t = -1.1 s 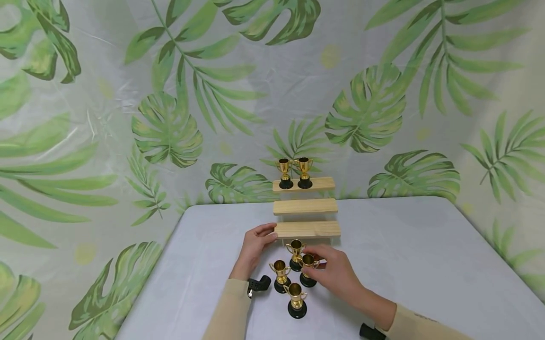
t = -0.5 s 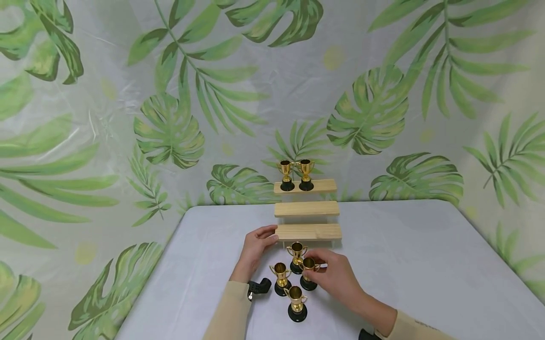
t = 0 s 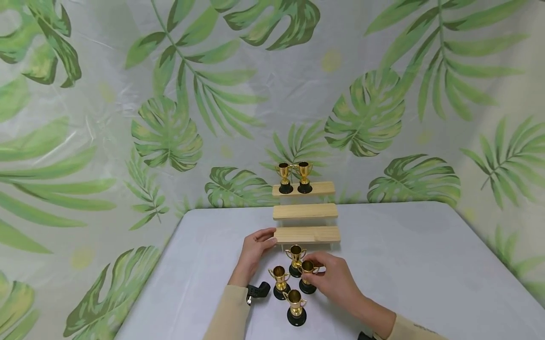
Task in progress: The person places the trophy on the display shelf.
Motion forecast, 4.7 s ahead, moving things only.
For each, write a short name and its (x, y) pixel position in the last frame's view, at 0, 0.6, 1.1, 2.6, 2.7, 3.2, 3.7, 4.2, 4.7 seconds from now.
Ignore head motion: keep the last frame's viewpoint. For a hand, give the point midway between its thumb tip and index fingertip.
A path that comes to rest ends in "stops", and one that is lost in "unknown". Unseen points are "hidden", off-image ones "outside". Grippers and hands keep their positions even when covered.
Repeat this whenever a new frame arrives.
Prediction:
small gold trophy with black base: (307, 277) (308, 277) (315, 272) (326, 251) (327, 249) (329, 243) (332, 235) (335, 228) (336, 215)
right hand: (306, 267) (305, 268) (312, 263) (324, 241) (325, 239) (327, 232) (331, 224) (333, 217) (335, 206)

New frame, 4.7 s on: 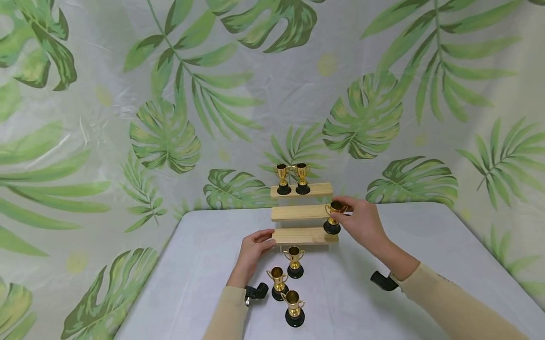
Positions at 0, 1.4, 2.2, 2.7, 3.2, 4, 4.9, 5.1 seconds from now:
small gold trophy with black base: (334, 217) (333, 188) (326, 175) (324, 176) stops
right hand: (333, 208) (333, 178) (326, 165) (323, 166) (321, 167) (321, 166) (330, 162) (330, 165)

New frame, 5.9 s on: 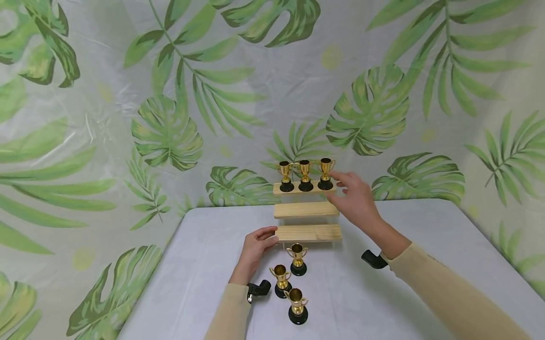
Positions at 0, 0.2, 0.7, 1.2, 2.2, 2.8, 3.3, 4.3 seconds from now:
right hand: (330, 184) (328, 189) (322, 204) (314, 219) (297, 245) stops

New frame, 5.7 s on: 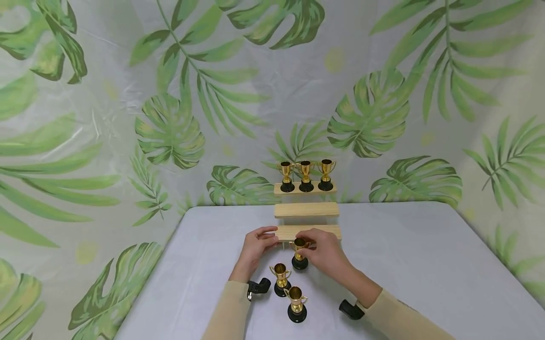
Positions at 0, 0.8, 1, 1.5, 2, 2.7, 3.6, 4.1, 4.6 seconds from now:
small gold trophy with black base: (300, 253) (303, 236) (303, 231) (302, 222) (301, 212) (298, 202) stops
right hand: (300, 244) (304, 226) (304, 221) (303, 212) (302, 205) (299, 196) (296, 189) stops

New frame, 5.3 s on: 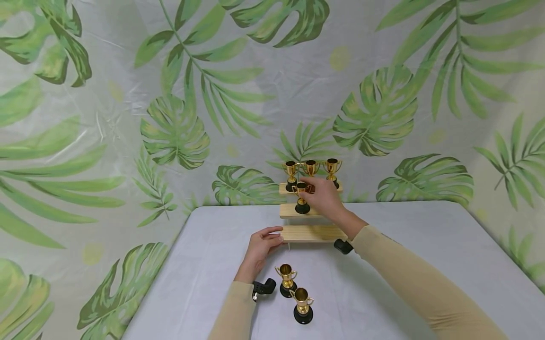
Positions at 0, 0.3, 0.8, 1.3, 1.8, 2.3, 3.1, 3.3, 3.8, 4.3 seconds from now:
right hand: (302, 186) (302, 186) (306, 185) (312, 186) (314, 199) (317, 208) (319, 231) (318, 239) (313, 256) (306, 278)

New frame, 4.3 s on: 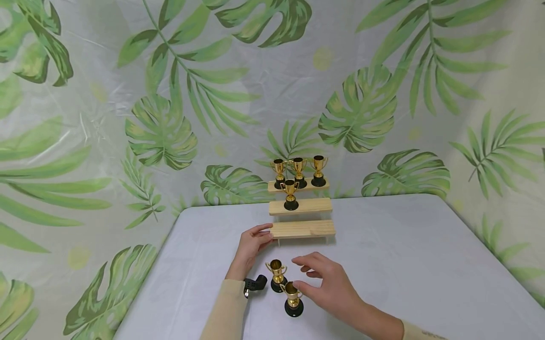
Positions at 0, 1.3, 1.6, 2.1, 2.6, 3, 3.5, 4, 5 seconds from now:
small gold trophy with black base: (293, 299) (293, 299) (293, 300) (296, 298) (298, 295) (302, 289) (308, 278) (312, 269) (316, 255)
right hand: (295, 271) (291, 290) (291, 290) (293, 289) (296, 284) (301, 277) (307, 267) (312, 260) (316, 244)

